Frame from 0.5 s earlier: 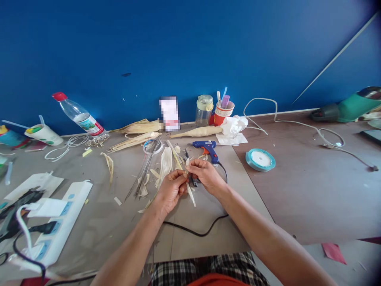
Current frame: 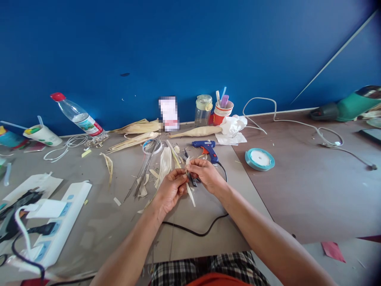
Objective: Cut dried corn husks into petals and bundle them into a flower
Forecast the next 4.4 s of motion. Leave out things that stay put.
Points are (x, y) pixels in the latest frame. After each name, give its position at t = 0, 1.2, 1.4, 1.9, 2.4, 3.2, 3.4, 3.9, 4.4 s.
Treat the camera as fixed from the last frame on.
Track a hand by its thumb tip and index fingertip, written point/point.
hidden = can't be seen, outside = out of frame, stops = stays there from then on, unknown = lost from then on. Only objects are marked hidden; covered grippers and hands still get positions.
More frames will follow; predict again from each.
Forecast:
blue hot glue gun: (207, 147) (207, 147) (207, 147) (207, 147) (207, 147) (206, 146) (208, 142) (204, 136) (202, 137)
small corn husk flower on a thin stem: (187, 169) (187, 169) (187, 169) (187, 169) (184, 169) (168, 165) (167, 165) (166, 163) (165, 162)
left hand: (190, 175)/(185, 173) (190, 176)/(186, 174) (190, 176)/(186, 174) (189, 177)/(184, 175) (186, 175)/(181, 173) (170, 167)/(166, 165) (169, 167)/(166, 165) stops
right hand: (186, 167)/(190, 170) (186, 166)/(191, 170) (186, 166)/(191, 170) (186, 167)/(190, 170) (191, 163)/(189, 164) (210, 156)/(214, 154) (213, 152)/(214, 151) (202, 152)/(209, 146) (207, 151)/(202, 151)

